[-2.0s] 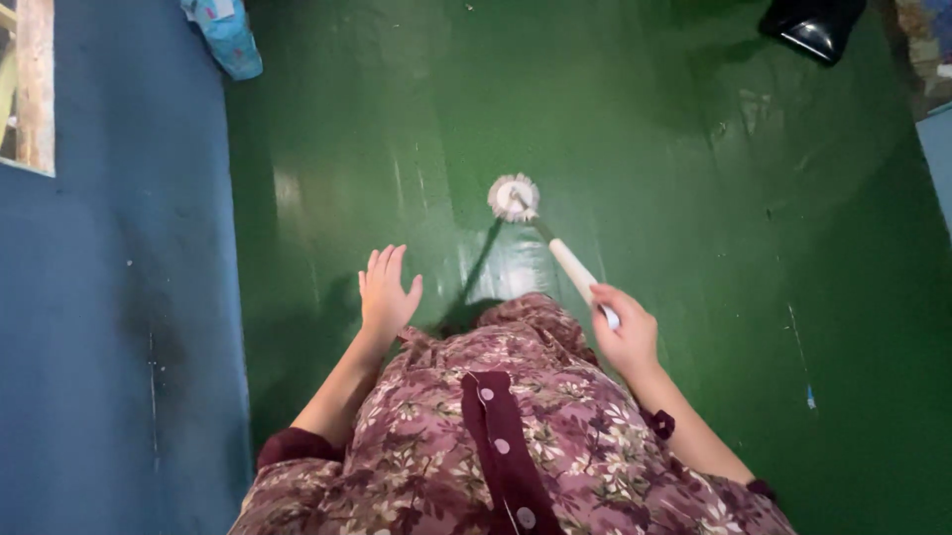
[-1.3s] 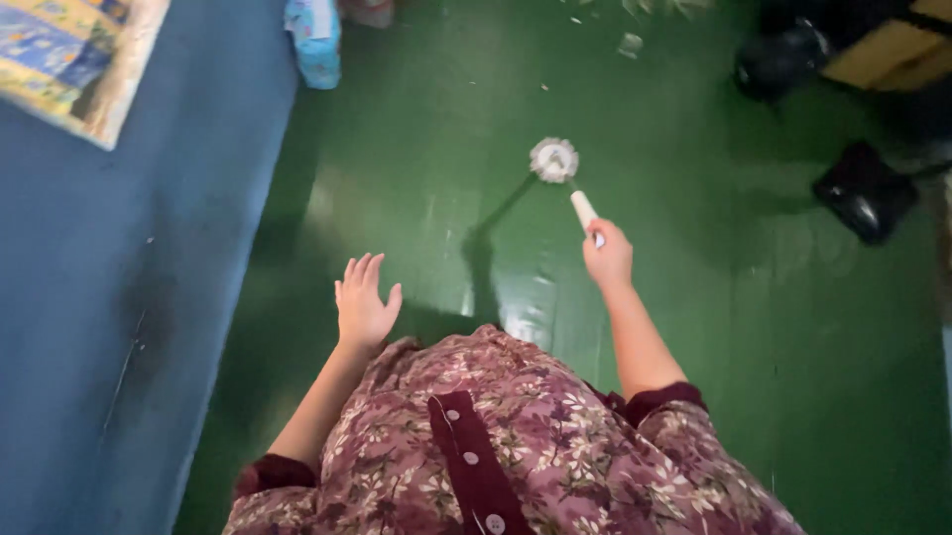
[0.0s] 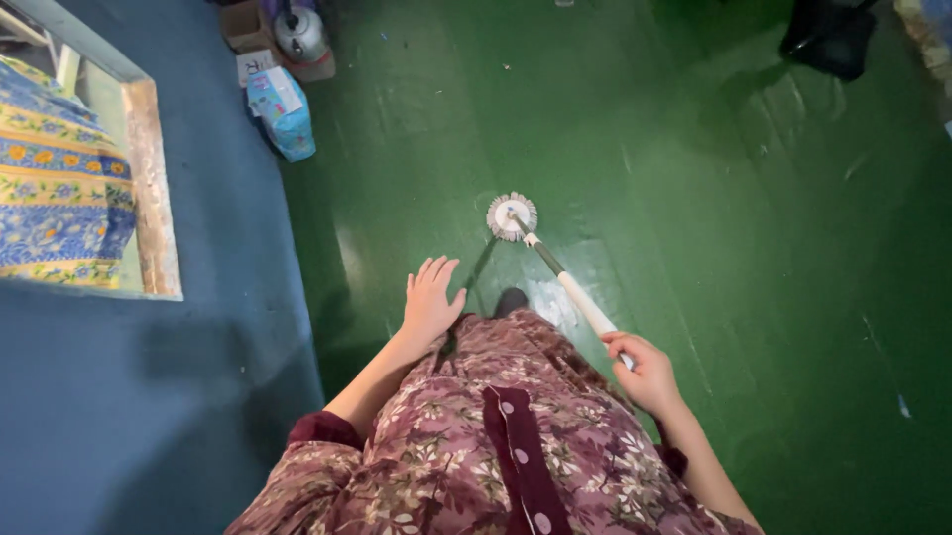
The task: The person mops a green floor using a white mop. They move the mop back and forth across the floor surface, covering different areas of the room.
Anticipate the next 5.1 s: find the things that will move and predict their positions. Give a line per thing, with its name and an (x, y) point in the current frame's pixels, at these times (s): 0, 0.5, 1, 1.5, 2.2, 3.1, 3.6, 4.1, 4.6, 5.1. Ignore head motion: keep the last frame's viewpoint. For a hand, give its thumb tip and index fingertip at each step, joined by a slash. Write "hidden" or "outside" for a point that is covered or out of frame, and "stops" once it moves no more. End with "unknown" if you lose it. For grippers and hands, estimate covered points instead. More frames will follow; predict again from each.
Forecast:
white spin mop: (556, 267) (571, 181) (582, 123) (591, 250) (538, 221) (573, 273) (571, 254) (547, 247) (558, 327) (542, 285)
left hand: (461, 294)/(456, 262) (424, 281)/(411, 252) (453, 279)/(432, 254) (428, 274)/(418, 246) (427, 324)/(420, 295) (459, 336)/(443, 310) (462, 363)/(442, 337) (466, 319)/(461, 288) stops
right hand: (620, 366)/(613, 359) (600, 241)/(599, 242) (591, 161)/(584, 163) (636, 318)/(628, 313) (555, 279)/(547, 272) (611, 300)/(613, 298) (611, 290)/(612, 289) (559, 291)/(559, 284) (616, 408)/(612, 401) (569, 348)/(572, 345)

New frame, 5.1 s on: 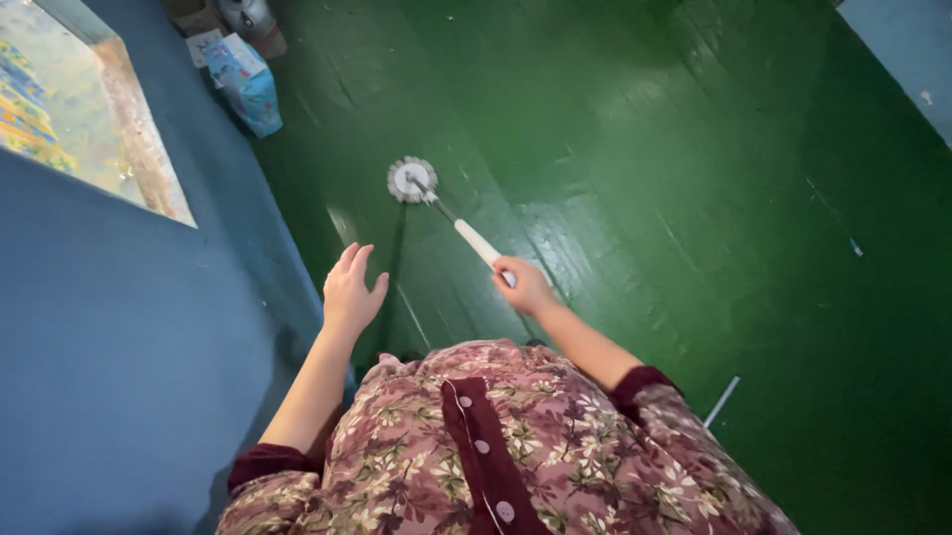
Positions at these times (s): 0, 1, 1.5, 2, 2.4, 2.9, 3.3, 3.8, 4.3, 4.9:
white spin mop: (454, 221) (445, 224) (463, 237) (543, 258) (496, 169) (602, 202) (576, 181) (537, 115) (554, 161) (545, 167)
left hand: (383, 277)/(370, 248) (390, 287)/(375, 261) (380, 279)/(368, 250) (416, 269)/(410, 239) (428, 269)/(417, 239) (451, 260)/(439, 233) (480, 231)/(469, 201) (465, 229)/(454, 199) (466, 229)/(455, 196) (484, 246)/(472, 216)
right hand: (495, 277)/(496, 273) (497, 275)/(496, 272) (531, 297)/(526, 293) (625, 314)/(626, 313) (549, 218)/(550, 217) (699, 241)/(702, 239) (650, 232)/(654, 231) (566, 159)/(565, 148) (617, 224)/(618, 220) (593, 225)/(590, 219)

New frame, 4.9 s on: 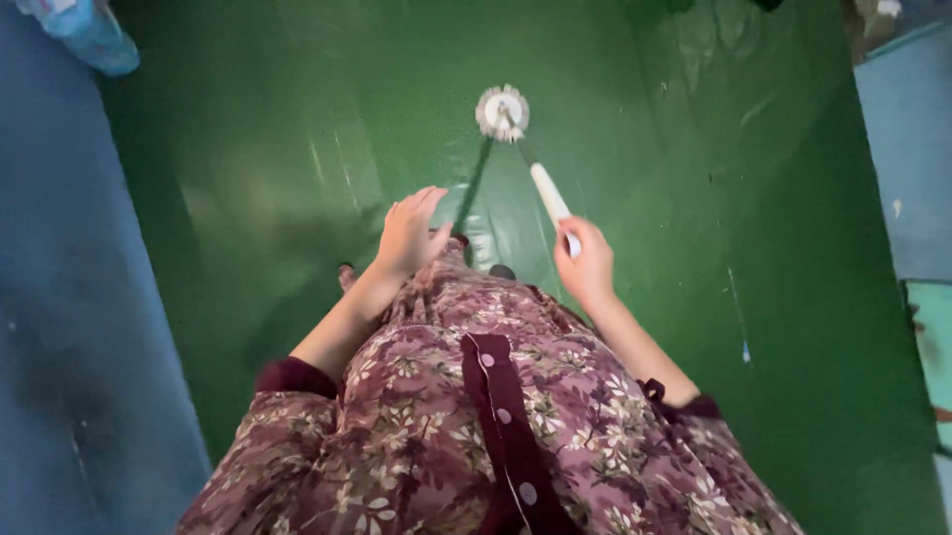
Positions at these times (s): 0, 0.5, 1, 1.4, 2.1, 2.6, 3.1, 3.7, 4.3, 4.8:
white spin mop: (533, 165) (518, 133) (495, 171) (483, 124) (490, 179) (484, 119) (535, 210) (540, 168) (515, 160) (482, 136)
left hand: (449, 227)/(445, 192) (436, 253)/(427, 215) (439, 242)/(431, 202) (417, 234)/(415, 191) (404, 212)/(400, 171) (393, 190)/(380, 143) (421, 195)/(409, 153) (416, 202)/(405, 158) (403, 197)/(391, 154) (401, 194)/(388, 151)
right hand: (561, 237)/(560, 230) (558, 218)/(555, 202) (522, 258)/(520, 244) (515, 204)/(508, 196) (527, 262)/(522, 256) (529, 205)/(523, 198) (595, 260)/(589, 260) (578, 240)/(574, 236) (567, 227)/(559, 215) (534, 199)/(524, 192)

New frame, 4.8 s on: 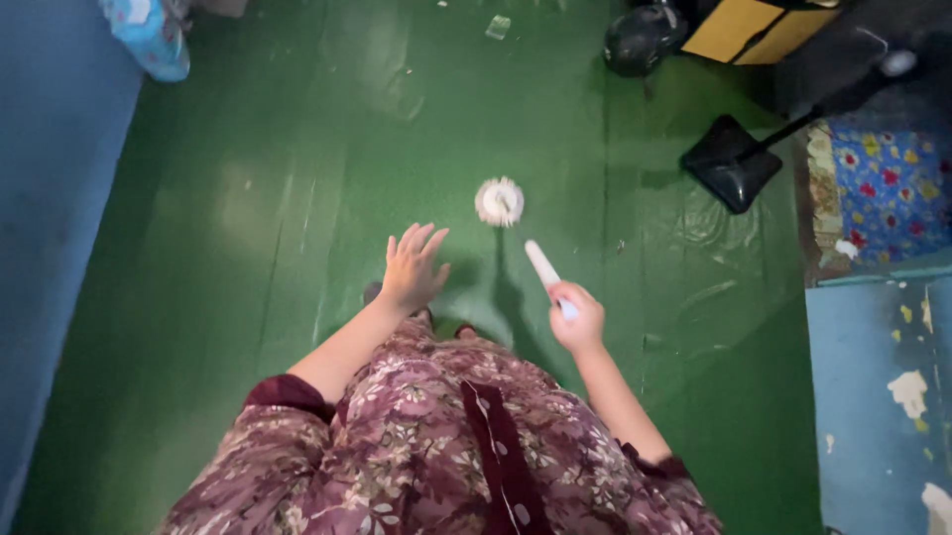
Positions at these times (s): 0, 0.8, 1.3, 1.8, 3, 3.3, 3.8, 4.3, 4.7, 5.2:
white spin mop: (528, 242) (553, 290) (542, 230) (536, 249) (511, 277) (483, 234) (489, 251) (475, 277) (489, 229) (487, 280)
left hand: (444, 269)/(446, 232) (422, 274)/(421, 237) (411, 282)/(407, 244) (416, 288)/(408, 255) (404, 266)/(404, 234) (411, 264)/(417, 231) (377, 271)/(373, 236) (388, 285)/(385, 249) (386, 281)/(386, 246) (327, 280)/(327, 246)
right hand: (557, 306)/(552, 299) (601, 362)/(600, 354) (547, 310)/(548, 299) (552, 322)/(552, 313) (544, 350)/(542, 347) (486, 310)/(486, 301) (499, 321)/(498, 315) (513, 348)/(511, 345) (501, 289)/(499, 282) (517, 345)/(516, 339)

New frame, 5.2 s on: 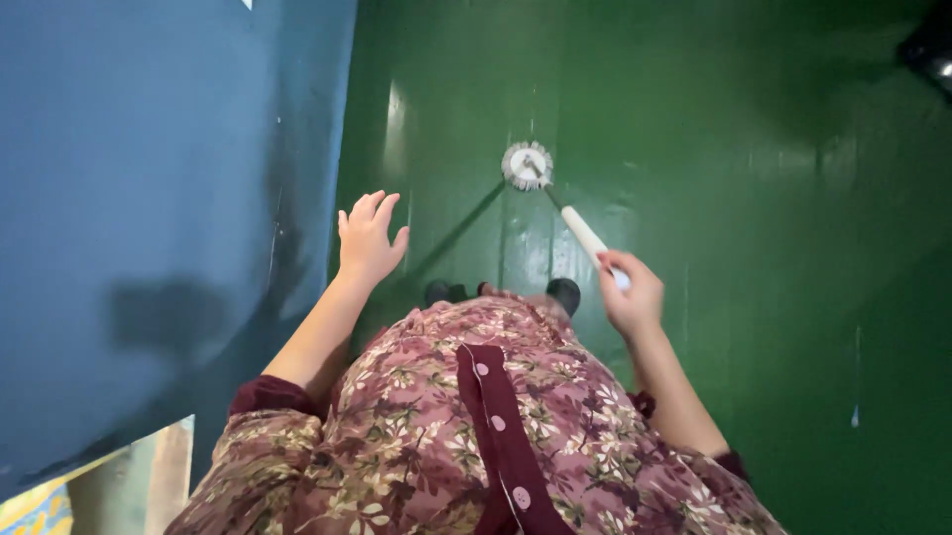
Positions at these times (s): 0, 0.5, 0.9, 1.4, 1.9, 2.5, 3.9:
white spin mop: (564, 210) (561, 171) (549, 167) (533, 222) (489, 186) (481, 206) (486, 171)
left hand: (402, 232)/(396, 198) (417, 234)/(411, 198) (442, 244)/(436, 208) (426, 230)/(422, 196) (388, 232)/(385, 197) (389, 221)/(387, 187) (390, 193)/(387, 158)
right hand: (604, 275)/(602, 269) (581, 238)/(579, 226) (559, 242)/(560, 231) (599, 276)/(596, 275) (503, 260)/(500, 255) (516, 296)/(510, 291) (523, 254)/(514, 237)

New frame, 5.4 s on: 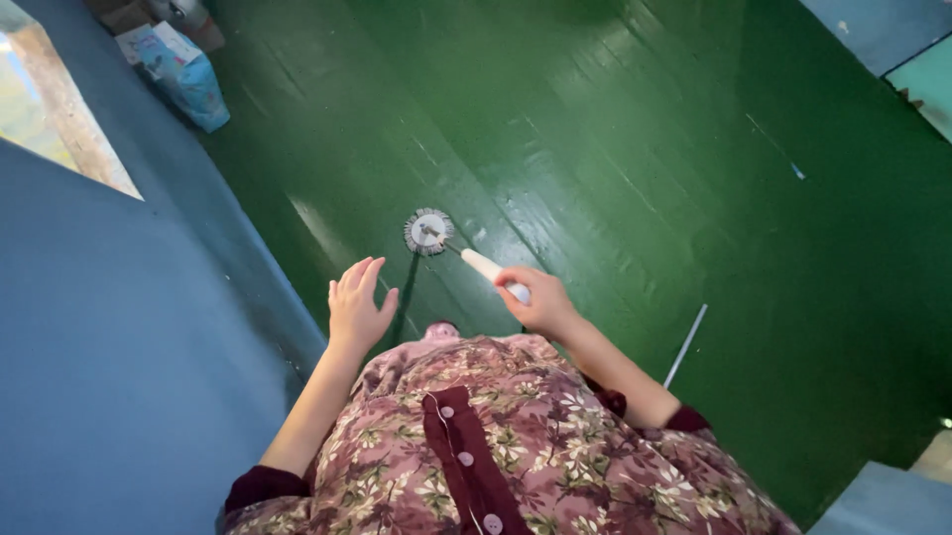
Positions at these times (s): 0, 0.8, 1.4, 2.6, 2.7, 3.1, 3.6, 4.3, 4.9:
white spin mop: (463, 253) (457, 263) (427, 201) (465, 164) (464, 153) (512, 223) (443, 178) (446, 230) (457, 240)
left hand: (394, 293)/(382, 261) (389, 290)/(377, 260) (383, 301)/(366, 273) (377, 298)/(365, 270) (381, 297)/(366, 268) (385, 296)/(370, 268) (383, 296)/(371, 268) (378, 291)/(368, 260) (395, 304)/(388, 267)
right hand: (500, 294)/(497, 284) (523, 311)/(529, 310) (482, 247)/(491, 248) (528, 205)/(528, 202) (525, 187)/(525, 186) (597, 262)/(605, 262) (497, 241)/(495, 233) (498, 298)/(497, 294) (531, 305)/(534, 299)

